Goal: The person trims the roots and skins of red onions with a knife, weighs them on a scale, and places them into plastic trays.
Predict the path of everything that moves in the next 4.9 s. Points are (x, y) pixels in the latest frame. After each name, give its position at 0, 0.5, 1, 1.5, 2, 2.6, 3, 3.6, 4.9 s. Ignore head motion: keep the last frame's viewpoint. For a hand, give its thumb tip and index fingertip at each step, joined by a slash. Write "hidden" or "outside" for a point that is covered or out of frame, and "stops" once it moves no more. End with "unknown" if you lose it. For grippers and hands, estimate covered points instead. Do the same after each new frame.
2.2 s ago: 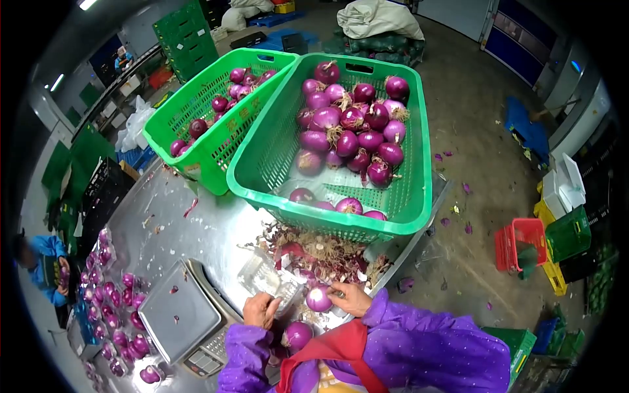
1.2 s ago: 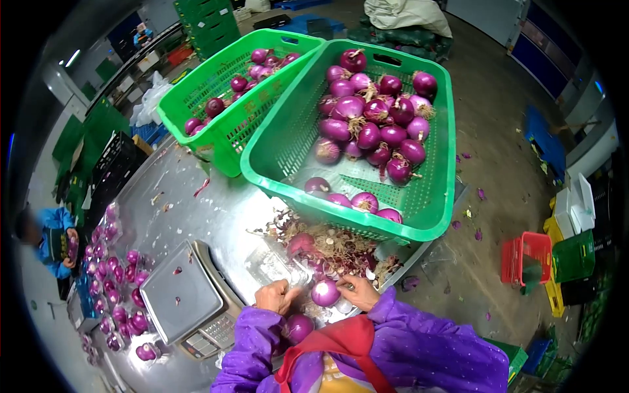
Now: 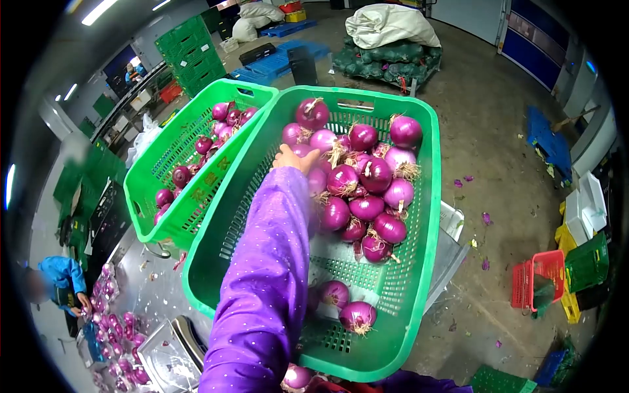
red onion: (301, 156) (219, 240) (218, 387) outside outside (248, 390) (259, 390) outside (169, 385)
small dark-bladed knife: hidden hidden (231, 375) (258, 380) (314, 371) (298, 370) (262, 378) (294, 378) (315, 355)
left hand: (319, 155)/(282, 149) (226, 261)/(208, 209) outside/(210, 367) outside/(230, 373) (226, 378)/(256, 385) outside/(243, 365) outside/(250, 372) outside/(247, 378) (184, 388)/(161, 376)
right hand: (329, 361)/(324, 349) (328, 367)/(324, 359) (259, 381)/(247, 374) (286, 385)/(276, 379) (313, 375)/(311, 369) (283, 386)/(282, 375) (289, 387)/(286, 383) (305, 384)/(302, 379) (309, 371)/(313, 372)

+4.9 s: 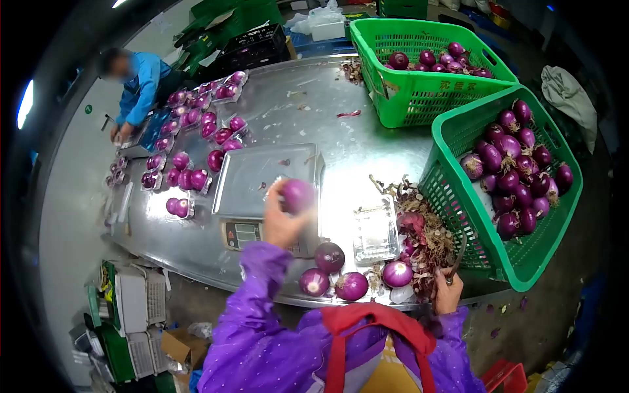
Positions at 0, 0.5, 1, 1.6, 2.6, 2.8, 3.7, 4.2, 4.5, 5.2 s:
red onion: (296, 196) (266, 177) (261, 177) (255, 176) stops
red onion: (527, 219) (527, 219) (527, 219) (531, 220) (441, 198) (415, 221) (420, 243) (409, 241) (409, 241) (399, 242)
small dark-bladed knife: (457, 259) (422, 270) (412, 272) hidden (465, 249) (452, 222) (424, 235) (441, 249) (417, 238) (412, 247)
left hand: (314, 211)/(291, 182) (275, 189)/(259, 167) (365, 136)/(363, 108) (522, 231)/(537, 221) (431, 183)/(447, 186) (409, 216)/(417, 208) (427, 257)/(415, 224) (419, 263)/(400, 217) (425, 269)/(400, 214) (389, 245)/(396, 226)
right hand: (437, 272)/(437, 276) (408, 277)/(409, 278) (408, 279)/(409, 275) (427, 289)/(427, 281) (443, 263)/(458, 238) (430, 241)/(440, 218) (435, 261)/(440, 250) (440, 264)/(446, 256) (430, 262)/(435, 252) (431, 266)/(435, 251)

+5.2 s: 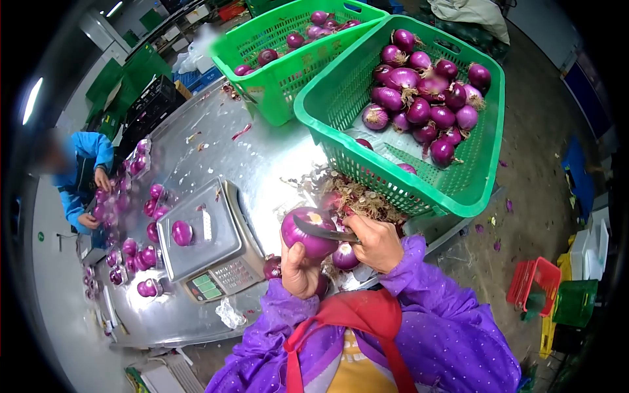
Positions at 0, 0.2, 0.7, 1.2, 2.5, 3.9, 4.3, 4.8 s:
red onion: (310, 234) (313, 238) (315, 238) (299, 239) (308, 234) (332, 253) (337, 278) (312, 301)
small dark-bladed knife: (324, 232) (322, 231) (351, 221) (351, 207) (308, 223) (384, 225) (362, 237) (365, 257)
left hand: (292, 244)/(299, 221) (287, 243)/(312, 225) (324, 249)/(296, 217) (316, 253)/(253, 225) (332, 249)/(292, 214) (299, 230)/(345, 240) (313, 256)/(345, 264) (298, 296)/(332, 282)
right hand: (356, 239)/(349, 225) (356, 235)/(350, 224) (339, 233)/(335, 220) (334, 231)/(333, 228) (342, 230)/(340, 219) (375, 235)/(373, 231) (350, 268)/(341, 262) (355, 292)/(349, 282)

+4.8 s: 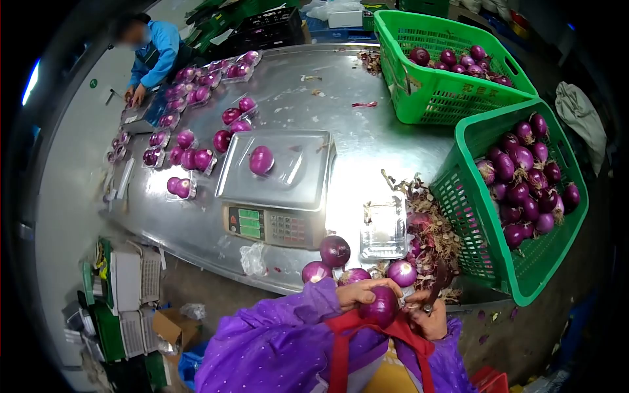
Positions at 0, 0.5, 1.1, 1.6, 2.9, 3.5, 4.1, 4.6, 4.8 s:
clear plastic tray: (274, 164) (274, 164) (274, 164) (274, 164) (274, 164) (262, 161) (186, 224) (187, 228) (188, 215)
red onion: (261, 160) (261, 160) (261, 160) hidden hidden (235, 158) (173, 225) (176, 226) (179, 214)
red onion: (378, 306) (397, 304) (392, 302) (273, 150) (264, 160) (234, 153) (179, 214) (187, 220) (191, 212)
small dark-bladed knife: (434, 290) (412, 281) (436, 278) (416, 265) (391, 215) (287, 142) (191, 204) (217, 197) (329, 178)
left hand: (375, 296)/(400, 295) (368, 306)/(392, 286) (378, 312)/(395, 287) (292, 155)/(272, 141) (270, 175)/(262, 148) (254, 165)/(245, 150) (188, 231)/(177, 226) (207, 234)/(180, 222) (205, 222)/(179, 210)
right hand: (408, 314)/(407, 302) (403, 307)/(402, 293) (413, 301)/(410, 301) (397, 288)/(396, 289) (377, 245)/(376, 246) (272, 162)/(291, 153) (186, 220)/(206, 205) (215, 215)/(221, 214) (313, 199)/(317, 199)

